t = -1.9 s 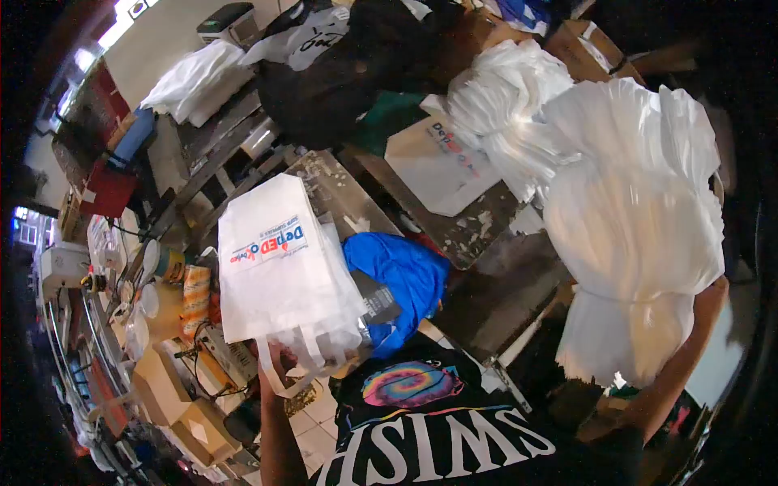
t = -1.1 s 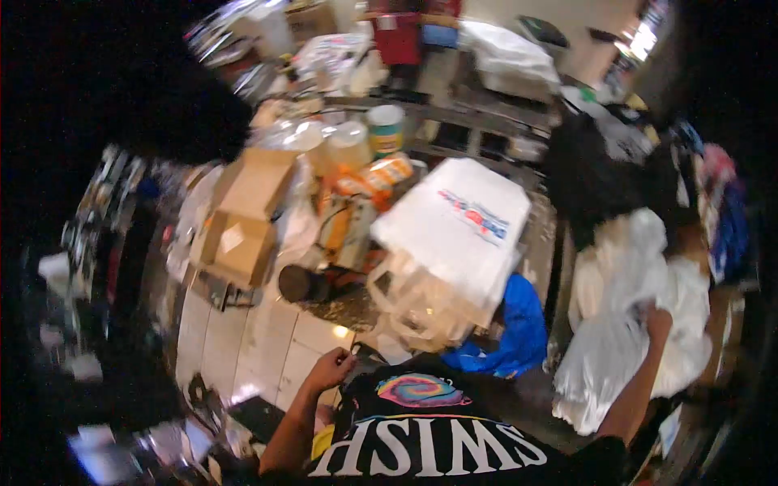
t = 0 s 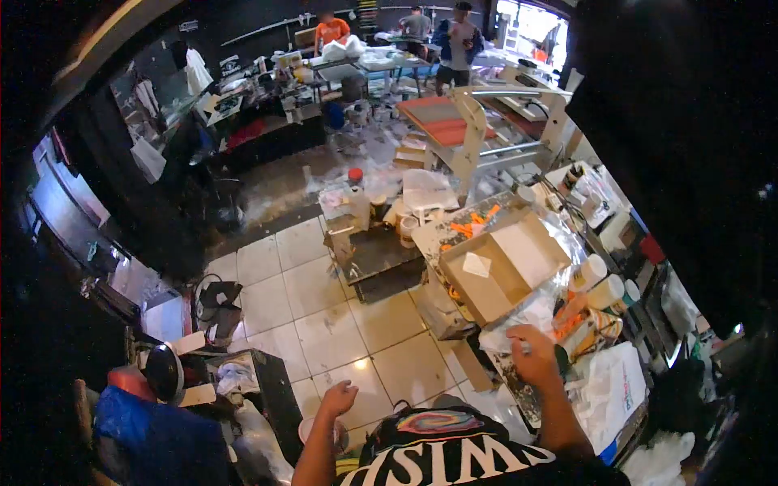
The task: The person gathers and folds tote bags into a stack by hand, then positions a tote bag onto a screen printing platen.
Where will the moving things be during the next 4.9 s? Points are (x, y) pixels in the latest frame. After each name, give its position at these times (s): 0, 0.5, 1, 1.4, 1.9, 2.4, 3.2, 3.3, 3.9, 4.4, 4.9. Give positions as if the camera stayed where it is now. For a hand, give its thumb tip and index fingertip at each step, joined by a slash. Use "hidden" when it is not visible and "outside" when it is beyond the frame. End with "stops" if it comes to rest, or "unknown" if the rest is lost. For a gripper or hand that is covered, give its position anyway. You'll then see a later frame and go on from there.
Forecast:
left hand: (357, 389)/(350, 383) (331, 367)/(327, 367) (287, 343)/(291, 345) (248, 317)/(253, 320) (213, 238)/(220, 241) (225, 197)/(227, 200) (203, 145)/(204, 147) (202, 144)/(204, 144) (211, 142)/(215, 143) (214, 139)/(217, 141) (246, 146)/(245, 149)
right hand: (518, 340)/(514, 335) (410, 273)/(409, 272) (359, 185)/(360, 187) (316, 208)/(319, 208) (329, 224)/(334, 227) (323, 137)/(326, 139) (356, 115)/(351, 118) (358, 114)/(353, 118) (364, 116)/(362, 119) (364, 118)/(364, 120) (322, 130)/(325, 132)

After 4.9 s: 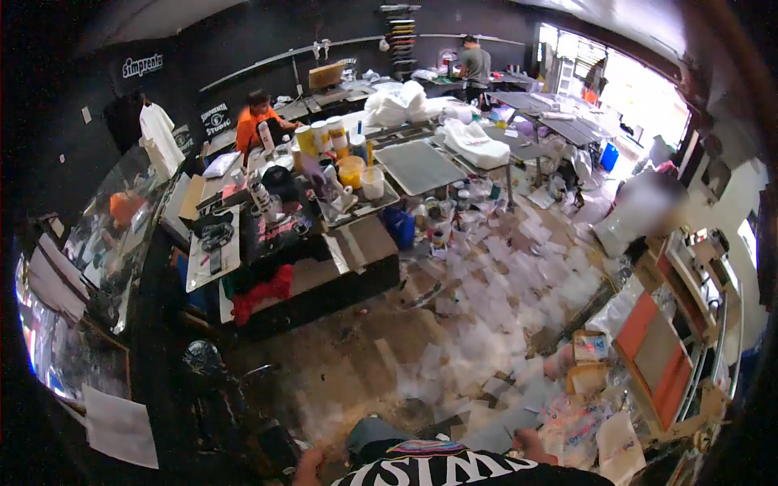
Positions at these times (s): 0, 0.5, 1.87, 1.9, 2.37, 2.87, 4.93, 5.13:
left hand: (319, 443)/(320, 450) (302, 348)/(301, 352) (513, 193)/(511, 195) (521, 191)/(520, 193) (559, 191)/(556, 192) (599, 201)/(596, 203) (672, 229)/(669, 230) (674, 202)/(672, 205)
right hand: (516, 438)/(517, 435) (483, 378)/(482, 384) (569, 286)/(566, 292) (568, 285)/(565, 291) (582, 275)/(581, 275) (645, 241)/(646, 243) (713, 239)/(712, 239) (691, 208)/(689, 209)

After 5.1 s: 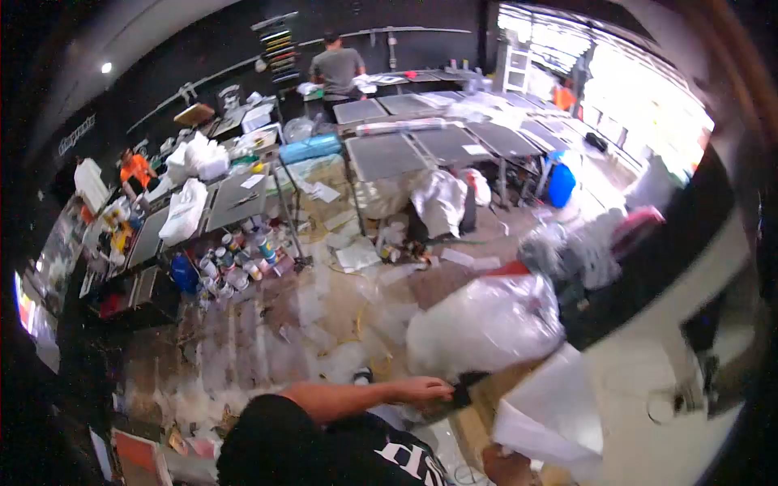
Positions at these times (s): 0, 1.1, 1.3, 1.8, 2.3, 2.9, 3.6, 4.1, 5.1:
white tote bag with DepED print: (550, 411) (196, 215) (181, 229) (151, 228) (155, 213) (174, 213) (154, 163) (181, 208) (179, 211)
left hand: (438, 395)/(445, 394) (197, 239)/(202, 241) (182, 238)/(187, 241) (146, 234)/(153, 235) (143, 219)/(150, 220) (165, 225)/(167, 226) (142, 175)/(140, 171) (169, 217)/(168, 215) (167, 223)/(168, 224)
right hand: (493, 452)/(495, 445) (204, 207)/(194, 210) (198, 218)/(190, 226) (167, 229)/(159, 233) (170, 221)/(164, 221) (189, 195)/(186, 206) (165, 159)/(169, 156) (194, 204)/(199, 201) (190, 210)/(192, 206)

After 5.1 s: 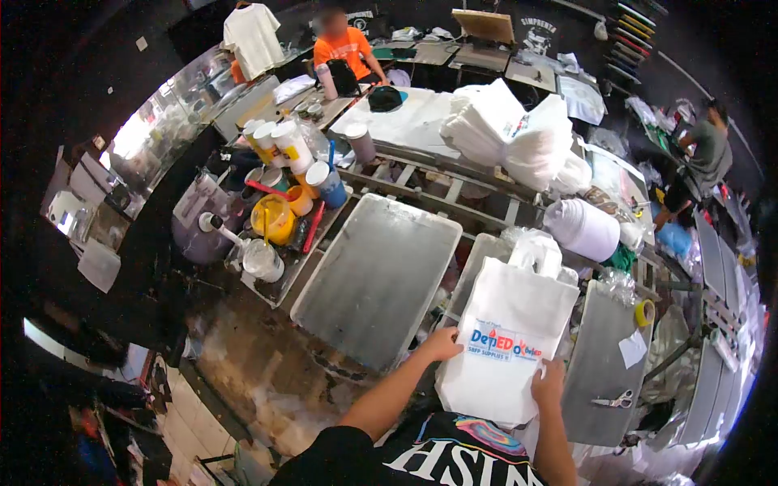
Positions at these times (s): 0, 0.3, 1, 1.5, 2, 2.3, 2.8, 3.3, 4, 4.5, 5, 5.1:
left hand: (462, 348)/(457, 336) (474, 325)/(467, 314) (518, 283)/(520, 275) (521, 260)/(522, 223) (498, 349)/(502, 319) (483, 339)/(475, 308) (475, 350)/(460, 322) (474, 354)/(461, 324) (470, 357)/(465, 330) (463, 357)/(471, 341) stops
right hand: (540, 372)/(547, 361) (504, 372)/(521, 352) (506, 374)/(522, 353) (509, 375)/(524, 354) (510, 373)/(525, 352) (532, 373)/(546, 355) (528, 383)/(554, 374) (526, 384)/(551, 377) (526, 385)/(543, 377) stops

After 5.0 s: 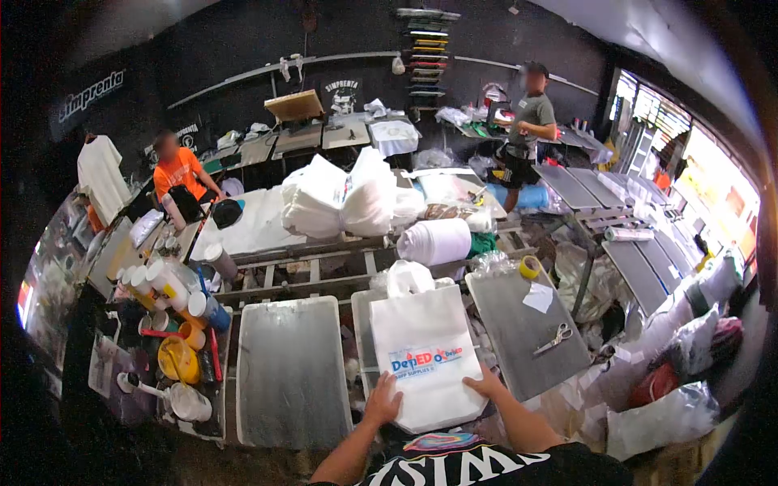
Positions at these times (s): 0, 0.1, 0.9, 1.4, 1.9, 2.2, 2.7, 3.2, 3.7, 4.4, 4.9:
left hand: (400, 393)/(392, 376) (401, 394)/(393, 376) (391, 388)/(392, 375) (391, 386)/(392, 374) (389, 385)/(390, 374) (389, 386)/(390, 373) (391, 386)/(389, 373) (399, 390)/(379, 367) (398, 392)/(368, 361) (399, 392)/(373, 363) (384, 395)/(367, 362)

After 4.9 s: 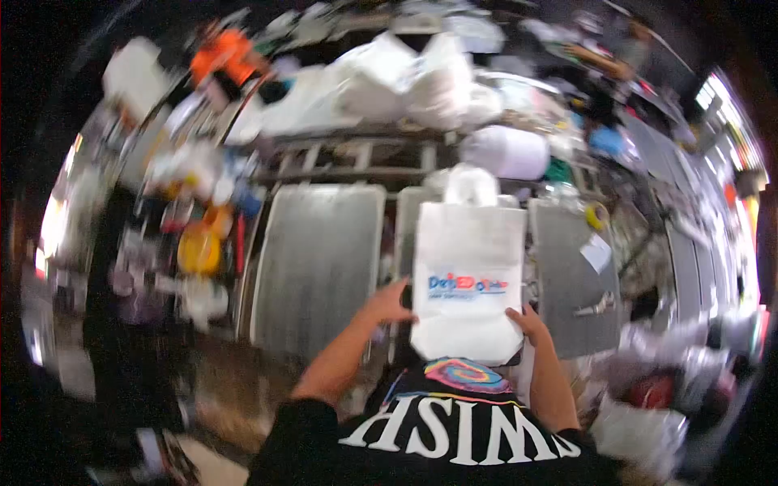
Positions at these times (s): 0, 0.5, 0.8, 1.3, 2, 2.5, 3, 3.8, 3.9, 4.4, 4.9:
left hand: (412, 318)/(402, 275) (346, 319)/(328, 271) (345, 319)/(316, 276) (345, 316)/(339, 270) (360, 293)/(358, 291) (358, 290)/(358, 290) (326, 306)/(310, 277) (326, 319)/(303, 277) (328, 320)/(305, 276) (329, 319)/(304, 274) (322, 318)/(307, 278)

